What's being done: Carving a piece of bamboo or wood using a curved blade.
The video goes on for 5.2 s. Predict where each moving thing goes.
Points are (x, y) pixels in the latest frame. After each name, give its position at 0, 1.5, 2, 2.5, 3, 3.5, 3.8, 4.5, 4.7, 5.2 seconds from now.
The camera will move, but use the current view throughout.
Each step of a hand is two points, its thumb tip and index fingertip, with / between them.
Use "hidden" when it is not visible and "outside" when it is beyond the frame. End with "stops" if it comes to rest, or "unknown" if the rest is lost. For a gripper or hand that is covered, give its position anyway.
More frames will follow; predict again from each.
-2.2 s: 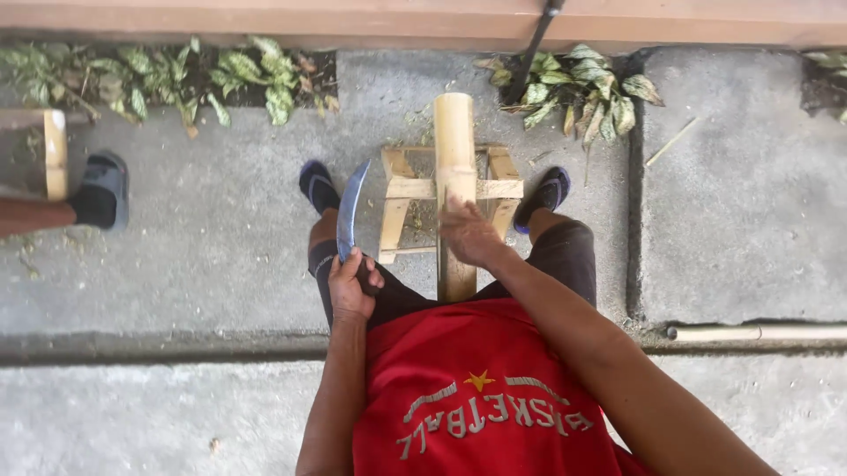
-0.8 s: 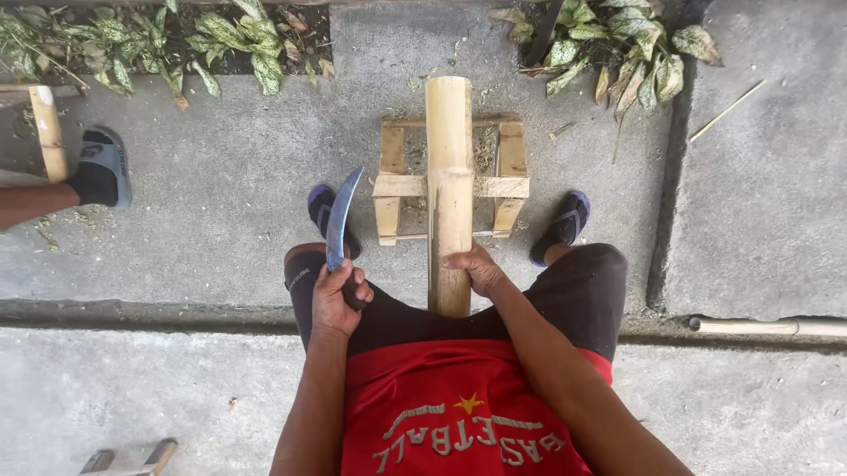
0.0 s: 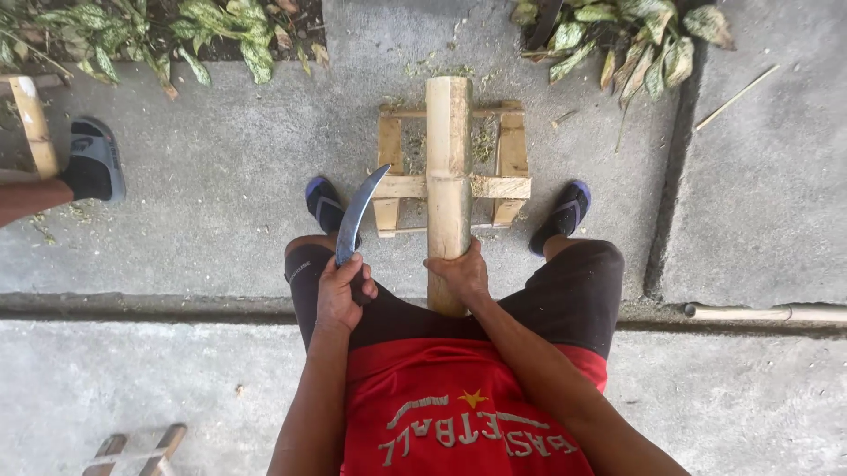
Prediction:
curved metal blade: (352, 222) (359, 230) (360, 233) (358, 242) (367, 255) (361, 237) (373, 233) (414, 95) (418, 77) (419, 68)
thick bamboo section: (449, 196) (451, 200) (450, 200) (449, 203) (447, 204) (453, 197) (447, 201) (435, 172) stops
left hand: (357, 253)/(356, 256) (362, 261)/(360, 263) (365, 263)/(362, 261) (364, 274)/(361, 275) (372, 287)/(367, 288) (358, 274)/(362, 278) (367, 260)/(371, 259) (395, 110)/(391, 126) (403, 93)/(398, 103) (404, 83)/(392, 95)
right hand: (427, 260)/(467, 236) (429, 261)/(469, 234) (452, 227)/(455, 224) (431, 251)/(468, 229) (430, 249)/(464, 224) (437, 246)/(475, 229) (432, 246)/(468, 228) (468, 81)/(464, 76) (471, 67)/(468, 71) (471, 62)/(471, 61)

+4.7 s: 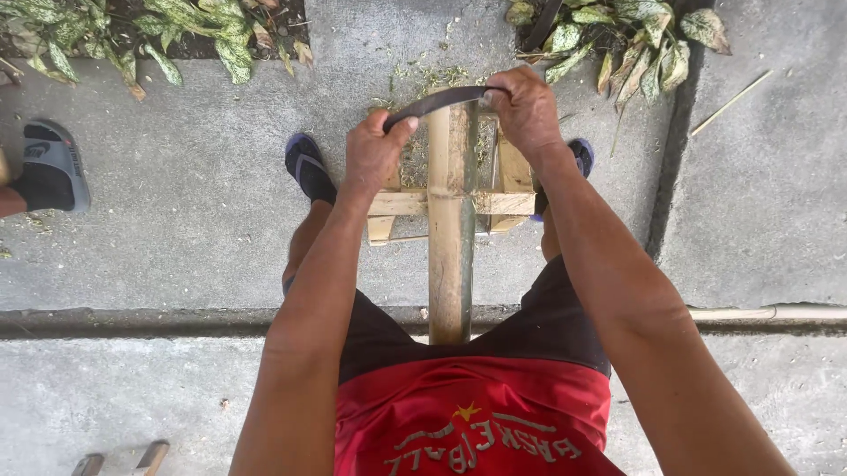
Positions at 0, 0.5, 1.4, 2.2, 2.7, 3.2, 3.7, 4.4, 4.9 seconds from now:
curved metal blade: (430, 102) (430, 90) (420, 102) (422, 171) (419, 202) (451, 110) (460, 101) stops
left hand: (414, 122)/(408, 131) (414, 110)/(400, 121) (405, 124)/(394, 138) (409, 190)/(397, 201) (405, 218)/(394, 229) (431, 118)/(422, 135) (447, 104)/(434, 109) stops
right hand: (488, 89)/(485, 92) (488, 82)/(488, 81) (484, 80)/(484, 89) (482, 149)/(483, 156) (484, 185)/(483, 188) (497, 93)/(501, 94) (492, 104)/(497, 102) (491, 95)/(496, 97) (491, 103)/(494, 103)

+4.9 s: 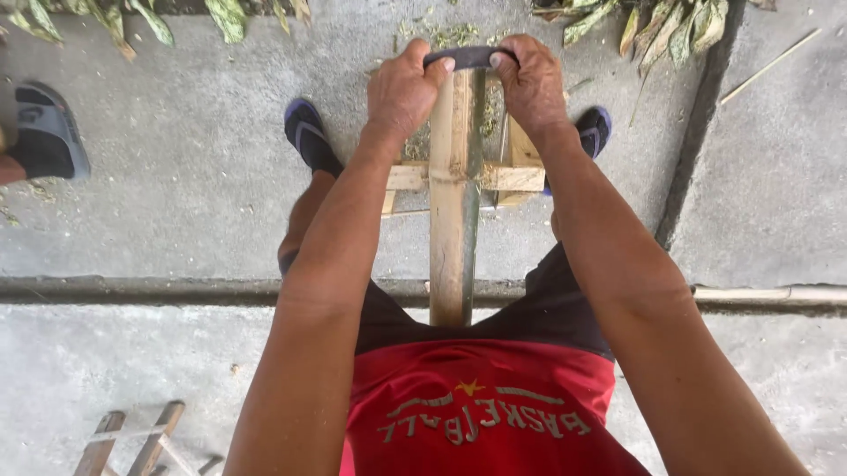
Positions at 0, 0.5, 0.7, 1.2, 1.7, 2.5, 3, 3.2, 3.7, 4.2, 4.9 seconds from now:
curved metal blade: (459, 57) (418, 82) (414, 82) (423, 77) (424, 84) (437, 105) (446, 100) (439, 137) (444, 137) (449, 70) (449, 90)
left hand: (450, 61)/(435, 71) (392, 112)/(390, 124) (390, 109)/(382, 122) (402, 107)/(393, 118) (404, 108)/(395, 119) (418, 119)/(405, 136) (429, 110)/(417, 126) (424, 147)/(409, 157) (428, 145)/(417, 160) (433, 79)/(421, 87) (433, 102)/(415, 107)
right hand: (495, 59)/(498, 59) (477, 52)/(477, 57) (478, 52)/(477, 57) (481, 47)/(482, 55) (488, 64)/(490, 70) (500, 88)/(500, 81) (501, 94)/(512, 111) (491, 126)/(500, 134) (498, 134)/(509, 149) (503, 52)/(511, 60) (500, 83)/(508, 69)

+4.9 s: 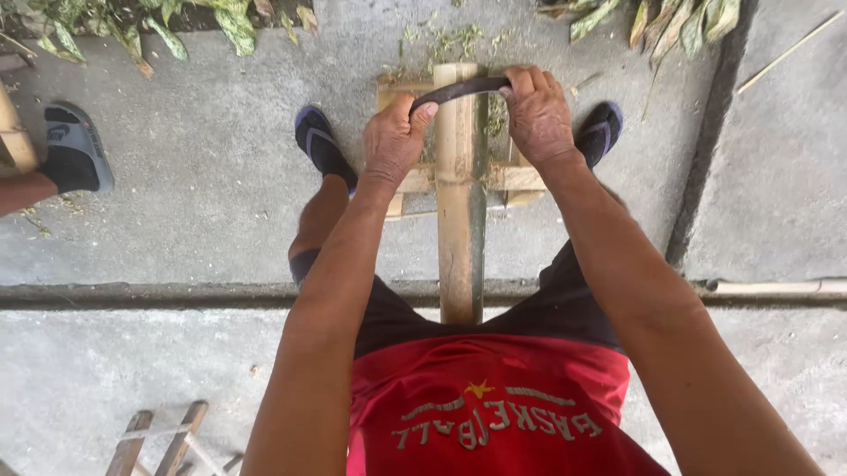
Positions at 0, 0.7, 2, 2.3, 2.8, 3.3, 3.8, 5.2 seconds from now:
curved metal blade: (450, 91) (448, 83) (446, 153) (441, 133) (441, 58) (439, 70) (442, 149) (436, 116)
left hand: (434, 105)/(416, 111) (431, 104)/(417, 110) (427, 158)/(415, 161) (427, 144)/(412, 151) (428, 73)/(413, 77) (426, 85)/(415, 90) (425, 161)/(409, 166) (420, 118)/(402, 119)
right hand: (502, 82)/(510, 67) (503, 70)/(509, 68) (500, 136)/(511, 137) (496, 117)/(506, 121) (503, 42)/(514, 48) (503, 59)/(514, 68) (499, 139)/(510, 146) (492, 104)/(505, 113)

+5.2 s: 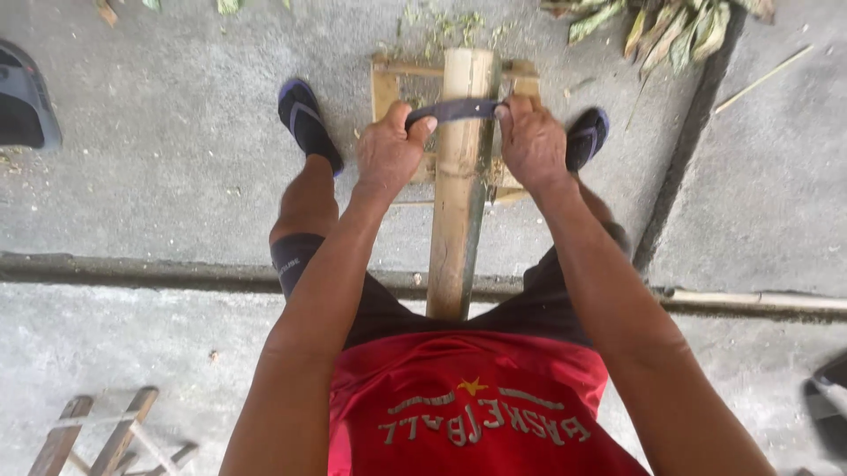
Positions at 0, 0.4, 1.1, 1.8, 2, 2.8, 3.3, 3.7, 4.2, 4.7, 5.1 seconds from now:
curved metal blade: (447, 110) (450, 89) (451, 96) (434, 96) (430, 90) (429, 99) (424, 118) (422, 152) (434, 91) (430, 140) (429, 97)
left hand: (433, 110)/(413, 109) (432, 96)/(418, 102) (436, 102)/(421, 109) (415, 114)/(398, 125) (412, 112)/(400, 120) (408, 122)/(400, 128) (404, 135)/(393, 148) (403, 167)/(392, 170) (410, 116)/(400, 121) (410, 165)/(402, 164) (411, 125)/(408, 135)
right hand: (503, 104)/(513, 114) (505, 83)/(512, 85) (508, 92)/(518, 102) (496, 73)/(494, 71) (490, 61)/(494, 69) (488, 78)/(492, 78) (485, 98)/(488, 102) (485, 144)/(489, 139) (508, 63)/(502, 73) (501, 111)/(497, 122) (492, 66)/(490, 74)

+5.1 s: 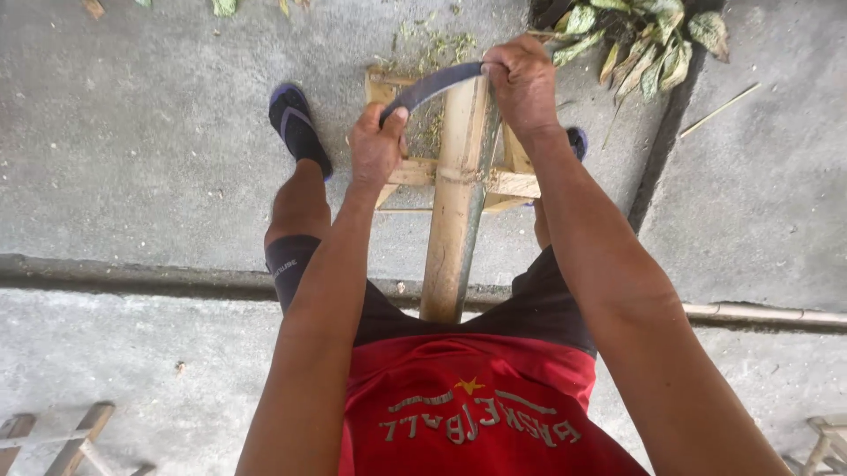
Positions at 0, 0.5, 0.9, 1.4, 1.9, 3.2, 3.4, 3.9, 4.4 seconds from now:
curved metal blade: (423, 89) (417, 88) (414, 124) (419, 120) (408, 157) (411, 153) (417, 102) (414, 159) (520, 105)
left hand: (404, 116)/(401, 125) (396, 108)/(386, 117) (393, 142)/(385, 145) (396, 135)/(388, 144) (386, 169)/(377, 169) (391, 165)/(382, 165) (399, 119)/(388, 127) (392, 171)/(383, 175) (502, 204)/(500, 164)
right hand: (485, 61)/(483, 68) (486, 70)/(484, 72) (481, 110)/(480, 114) (496, 102)/(491, 115) (476, 150)/(473, 156) (478, 154)/(479, 150) (494, 83)/(484, 91) (483, 143)/(480, 158) (498, 163)/(497, 153)

